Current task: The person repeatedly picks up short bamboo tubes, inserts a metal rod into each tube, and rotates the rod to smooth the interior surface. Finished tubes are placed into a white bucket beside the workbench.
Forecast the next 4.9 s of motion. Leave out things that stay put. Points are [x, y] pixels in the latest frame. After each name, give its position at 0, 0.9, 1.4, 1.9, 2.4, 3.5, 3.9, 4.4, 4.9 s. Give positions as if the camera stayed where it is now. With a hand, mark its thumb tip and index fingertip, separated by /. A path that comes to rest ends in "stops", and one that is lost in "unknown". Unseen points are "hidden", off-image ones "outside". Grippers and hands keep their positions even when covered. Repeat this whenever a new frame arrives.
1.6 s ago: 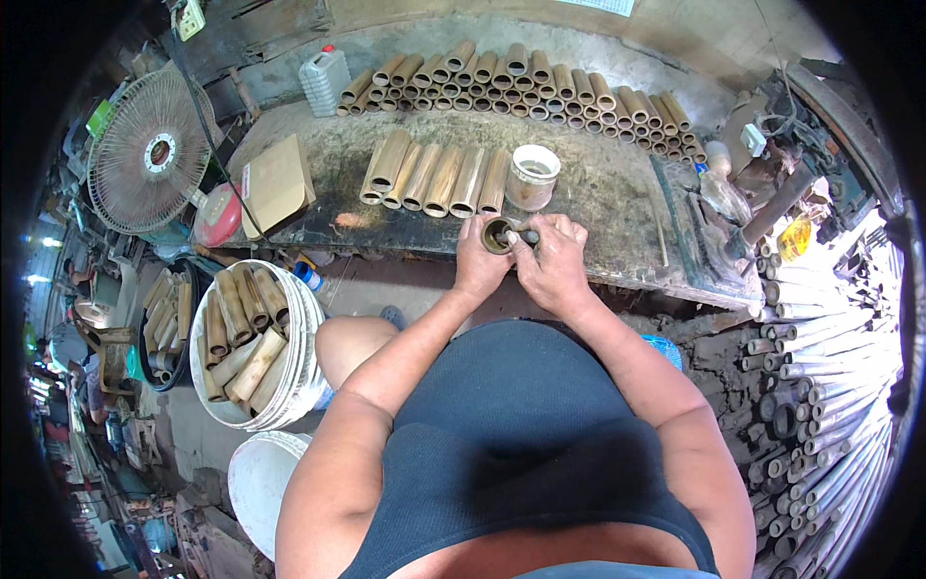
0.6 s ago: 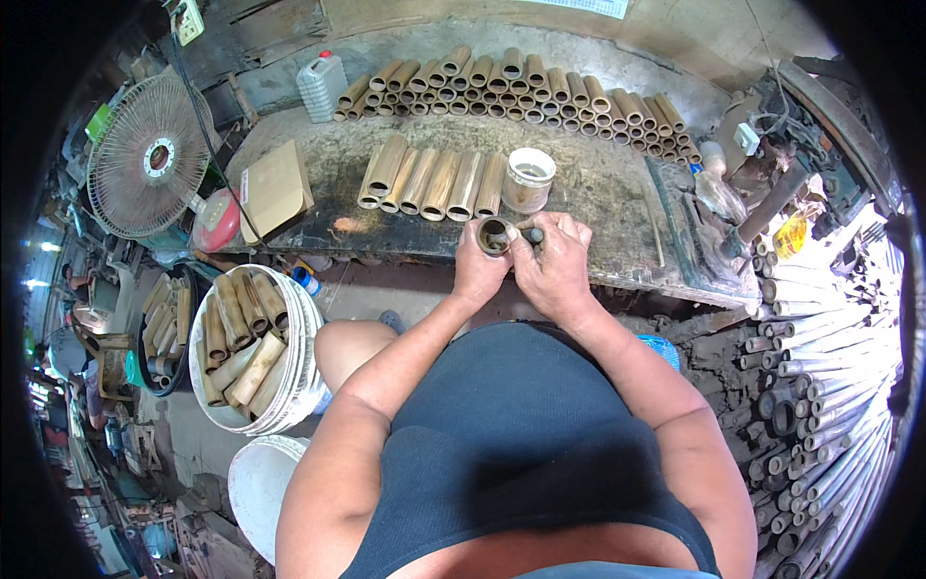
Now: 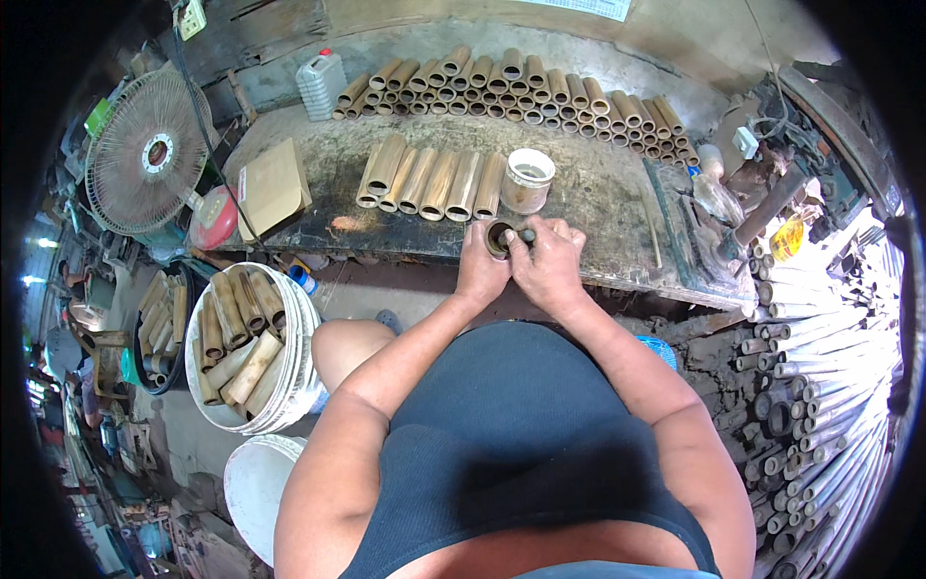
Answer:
short bamboo tube: [496, 237] [469, 240] [485, 243] [523, 207] [524, 212] [521, 214] stops
metal rod brush with dark handle: [515, 236] [565, 164] [558, 170] [563, 185] [577, 187] [576, 194] [569, 199] stops
left hand: [518, 244]/[498, 225] [469, 227]/[476, 229] [474, 242]/[462, 219] [537, 208]/[509, 173] [537, 215]/[515, 191] [543, 221]/[508, 196] [534, 220]/[510, 197] stops
right hand: [510, 236]/[520, 226] [577, 166]/[588, 161] [572, 170]/[579, 164] [572, 200]/[576, 187] [608, 200]/[601, 191] [598, 205]/[596, 195] [590, 209]/[588, 202] [579, 212]/[582, 201] [572, 216]/[579, 202]

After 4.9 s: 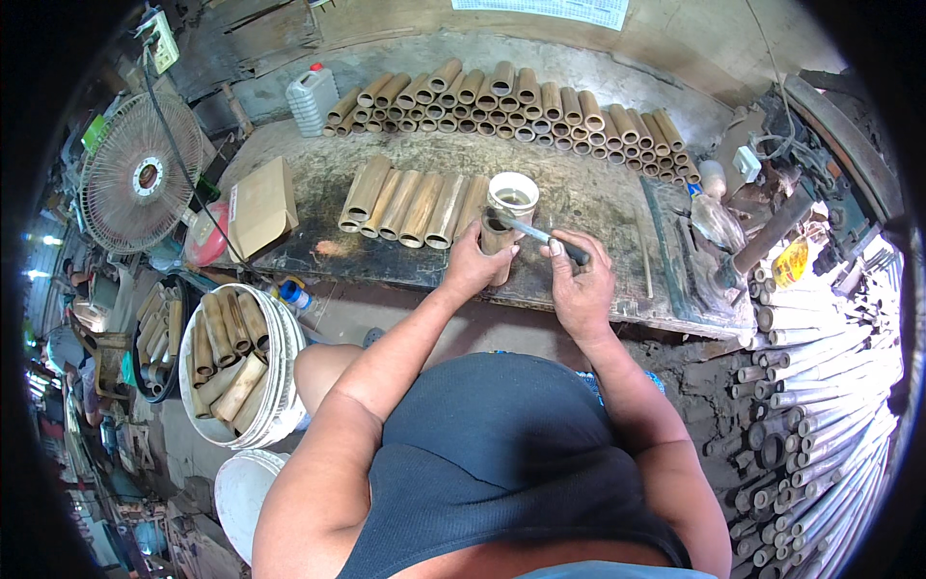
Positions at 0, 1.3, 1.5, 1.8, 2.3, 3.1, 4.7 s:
short bamboo tube: [496, 245] [488, 266] [489, 267] [489, 266] [495, 273] [498, 274] [505, 276]
metal rod brush with dark handle: [540, 236] [565, 274] [567, 270] [568, 278] [569, 300] [572, 305] [562, 309]
left hand: [518, 253]/[496, 226] [513, 279]/[511, 239] [514, 285]/[512, 240] [521, 288]/[512, 254] [518, 295]/[521, 256] [520, 299]/[523, 259] [520, 300]/[520, 264]
right hand: [548, 250]/[556, 235] [581, 278]/[584, 266] [584, 280]/[587, 268] [586, 288]/[590, 278] [585, 302]/[589, 293] [583, 316]/[589, 305] [578, 312]/[586, 302]

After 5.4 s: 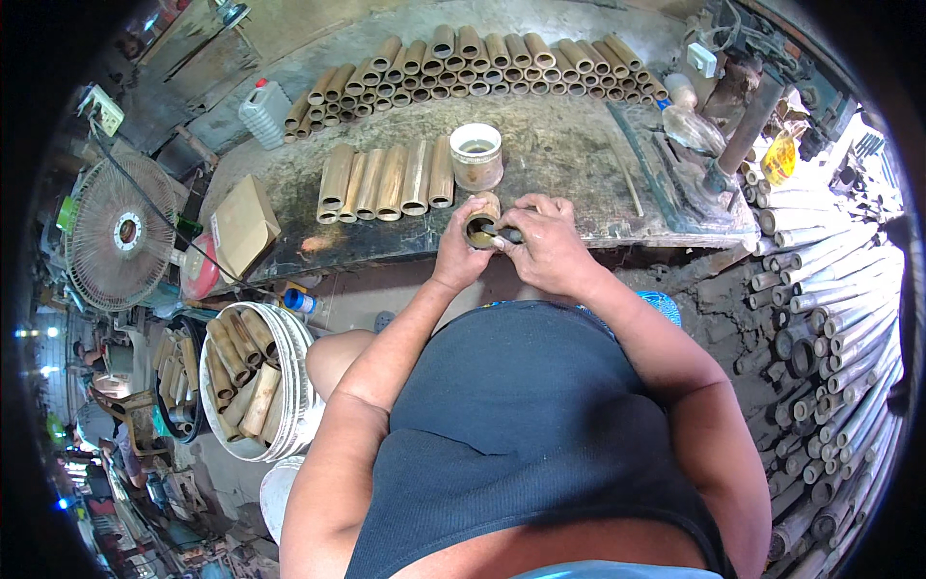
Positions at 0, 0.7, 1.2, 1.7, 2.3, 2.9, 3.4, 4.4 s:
short bamboo tube: [482, 224] [475, 224] [474, 222] [471, 223] [463, 217] stops
metal rod brush with dark handle: [499, 232] [488, 223] [485, 218] [486, 221] [476, 223] [482, 217] stops
left hand: [504, 243]/[481, 203] [501, 237]/[475, 202] [499, 234]/[475, 197] [496, 233]/[464, 201] [491, 227]/[463, 201] [495, 225]/[462, 198] [493, 222]/[458, 195] [491, 218]/[458, 205]
right hand: [501, 244]/[501, 226] [488, 230]/[493, 213] [480, 221]/[487, 207] [483, 225]/[491, 212] [475, 231]/[482, 217] [479, 222]/[489, 206] stops

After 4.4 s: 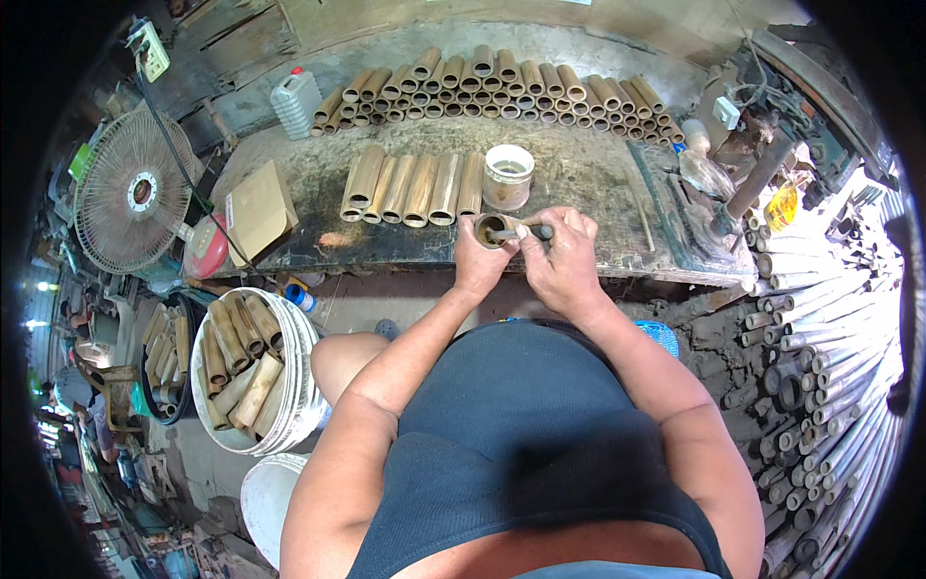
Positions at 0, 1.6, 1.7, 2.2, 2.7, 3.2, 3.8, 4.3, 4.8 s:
short bamboo tube: [492, 232] [505, 244] [505, 245] [515, 251] [520, 252] [522, 240] [501, 233] [480, 244] [468, 245]
metal rod brush with dark handle: [521, 233] [523, 243] [523, 244] [526, 249] [540, 242] [550, 236] [605, 200] [548, 162] [543, 163]
left hand: [519, 237]/[488, 220] [527, 257]/[507, 223] [528, 257]/[508, 223] [533, 262]/[518, 227] [529, 263]/[525, 229] [531, 261]/[523, 220] [515, 229]/[493, 202] [467, 265]/[444, 246] [451, 266]/[433, 246]
right hand: [519, 238]/[527, 225] [523, 252]/[523, 234] [524, 254]/[523, 235] [538, 259]/[525, 238] [545, 255]/[539, 239] [561, 246]/[553, 231] [632, 205]/[627, 191] [564, 166]/[566, 160] [560, 159]/[564, 156]

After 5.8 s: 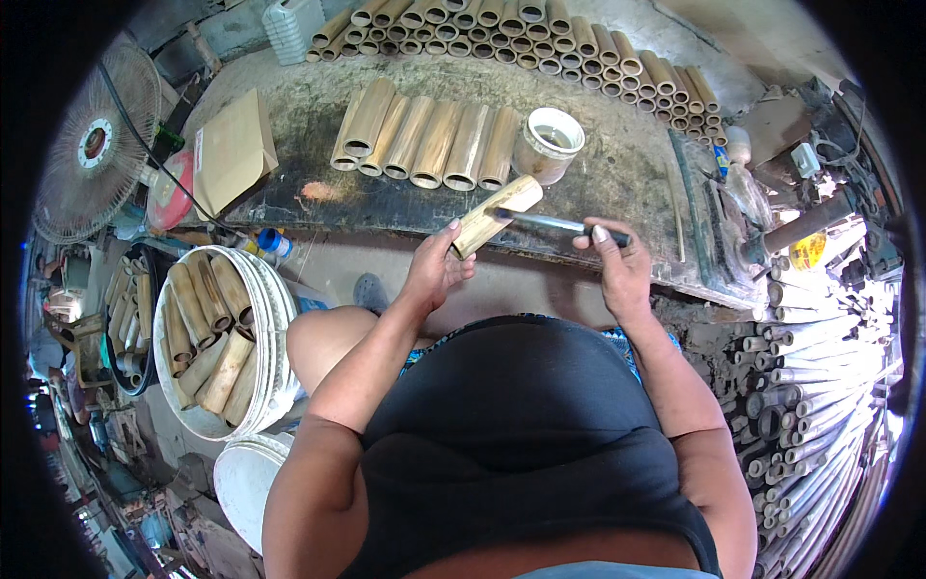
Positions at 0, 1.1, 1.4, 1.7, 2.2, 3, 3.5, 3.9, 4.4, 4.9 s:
metal rod brush with dark handle: [561, 224] [563, 222] [540, 240] [568, 223] [550, 237] [574, 218] [563, 220] [542, 235] [575, 215] [579, 220]
left hand: [450, 222]/[467, 236] [450, 220]/[467, 237] [449, 220]/[465, 236] [451, 226]/[455, 228] [446, 224]/[466, 238] [442, 223]/[466, 237] [443, 222]/[465, 236] [442, 223]/[466, 237] [449, 226]/[465, 235] [481, 255]/[463, 225]
right hand: [597, 230]/[586, 219] [592, 232]/[587, 222] [569, 249]/[565, 237] [608, 235]/[600, 224] [583, 243]/[577, 234] [604, 225]/[601, 216] [589, 229]/[588, 220] [571, 246]/[566, 233] [600, 228]/[597, 216] [608, 232]/[603, 221]

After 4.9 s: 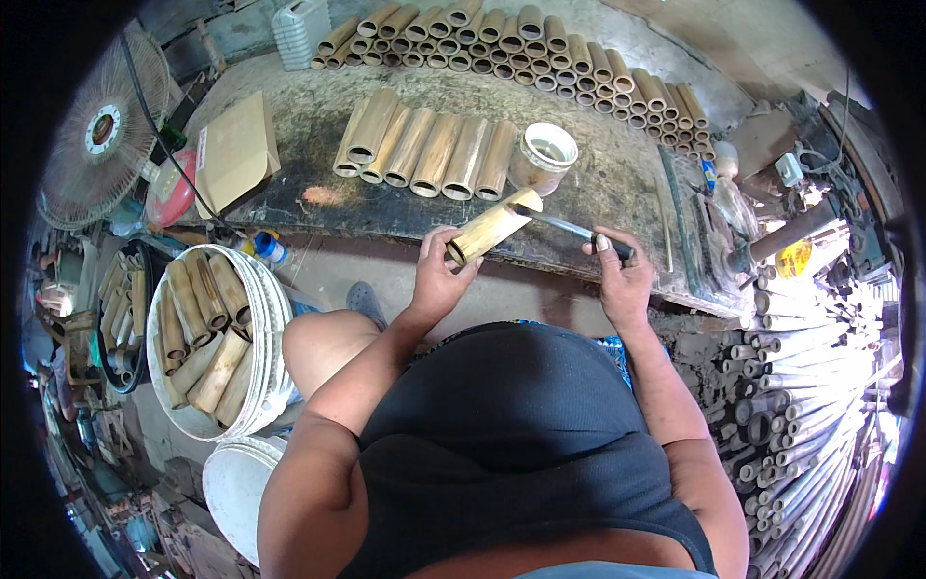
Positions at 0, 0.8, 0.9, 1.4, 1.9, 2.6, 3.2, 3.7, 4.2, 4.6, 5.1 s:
short bamboo tube: [493, 227] [499, 232] [498, 232] [498, 230] [498, 233] [498, 232] [430, 203] [149, 355] [156, 358] [156, 346] [155, 418]
metal rod brush with dark handle: [572, 229] [540, 249] [537, 253] [544, 248] [580, 230] [578, 233] [620, 186] [597, 188] [587, 195] [577, 199] [577, 192]
left hand: [476, 263]/[459, 233] [467, 263]/[456, 237] [467, 263]/[456, 237] [467, 262]/[456, 237] [466, 265]/[456, 237] [466, 265]/[456, 238] [415, 257]/[373, 228] [172, 377]/[163, 391] [173, 378]/[156, 390] [170, 368]/[153, 374] [146, 437]/[141, 439]
right hand: [600, 240]/[595, 230] [566, 261]/[566, 249] [565, 263]/[564, 251] [572, 257]/[569, 249] [605, 240]/[603, 232] [600, 239]/[598, 233] [679, 218]/[666, 203] [657, 209]/[643, 195] [646, 209]/[631, 199] [636, 209]/[620, 199] [638, 203]/[624, 194]

